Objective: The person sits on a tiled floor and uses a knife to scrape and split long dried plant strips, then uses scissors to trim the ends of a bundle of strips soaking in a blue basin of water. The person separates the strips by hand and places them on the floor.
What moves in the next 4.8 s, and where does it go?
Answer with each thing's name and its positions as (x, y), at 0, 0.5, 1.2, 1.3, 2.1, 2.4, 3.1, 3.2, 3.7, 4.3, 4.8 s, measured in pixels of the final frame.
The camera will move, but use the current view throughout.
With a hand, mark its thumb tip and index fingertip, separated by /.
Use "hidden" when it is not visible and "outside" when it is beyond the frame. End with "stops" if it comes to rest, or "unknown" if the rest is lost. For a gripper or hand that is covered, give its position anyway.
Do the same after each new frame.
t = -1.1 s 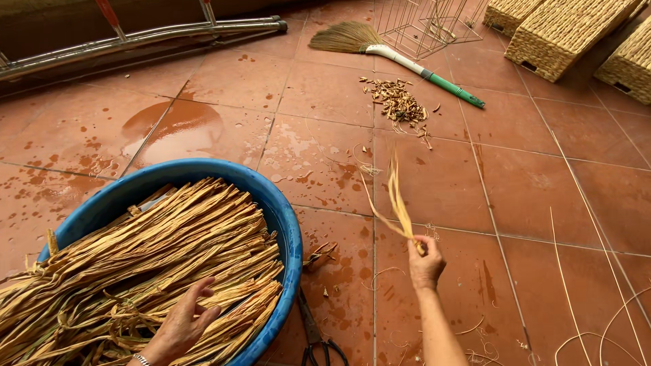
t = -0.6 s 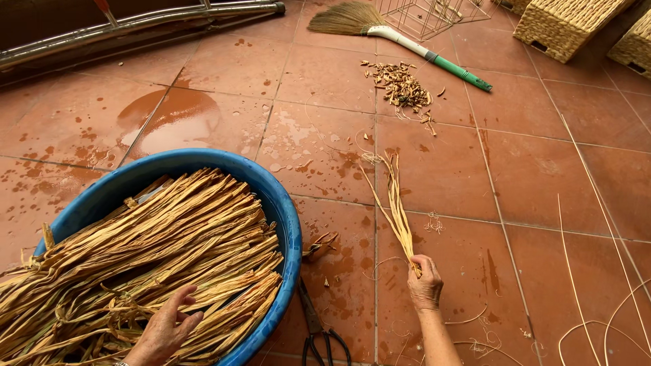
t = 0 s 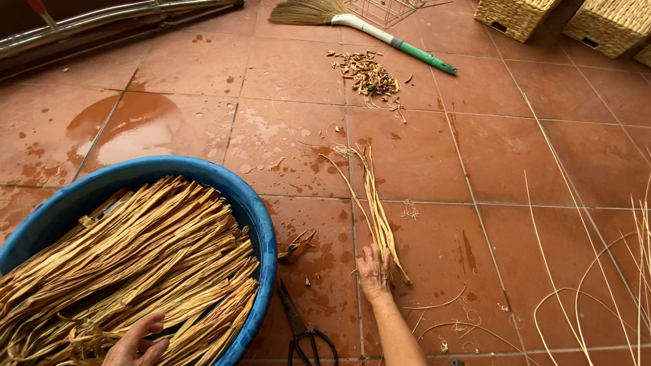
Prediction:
handful of wet tan plant strips: hidden hidden hidden hidden outside outside outside outside (183, 357) outside (170, 324)
left hand: (170, 337)/(163, 315) (152, 337)/(148, 320) (189, 331)/(184, 327) (185, 324)/(182, 322) (171, 310)/(179, 317) (170, 328)/(169, 345) outside outside (154, 327)/(152, 327) (152, 310)/(159, 314) (149, 341)/(144, 348)
right hand: (366, 270)/(361, 264) (494, 309)/(501, 297) (246, 277)/(238, 256) (220, 290)/(229, 280) (192, 290)/(183, 297) (231, 252)/(222, 256) (217, 271)/(214, 273) (207, 290)/(204, 288) (205, 278)/(211, 281) (167, 289)/(162, 291) (269, 232)/(260, 237)

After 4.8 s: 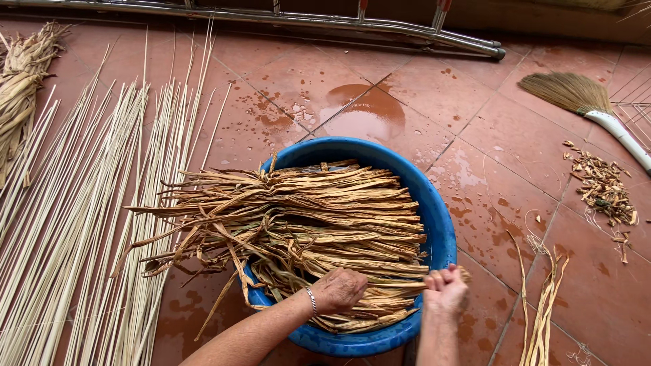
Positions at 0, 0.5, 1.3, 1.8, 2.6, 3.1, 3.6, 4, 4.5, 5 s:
handful of wet tan plant strips: (362, 285) (374, 295) (341, 324) (340, 324) (338, 302) (388, 284) (380, 281) (356, 323) (336, 314) (342, 316)
left hand: (361, 289)/(354, 290) (301, 275)/(298, 272) (362, 274)/(361, 272) (379, 270)/(374, 270) (392, 289)/(380, 292) (362, 290)/(354, 289) (289, 262)/(292, 263) (392, 284)/(398, 290) (314, 306)/(308, 290) (350, 285)/(355, 274)
right hand: (463, 271)/(455, 269) (486, 274)/(477, 274) (397, 270)/(394, 269) (387, 257)/(392, 257) (424, 256)/(418, 256) (535, 277)/(531, 270) (517, 266)/(509, 265) (459, 247)/(449, 250) (384, 278)/(382, 280) (386, 284)/(383, 283)

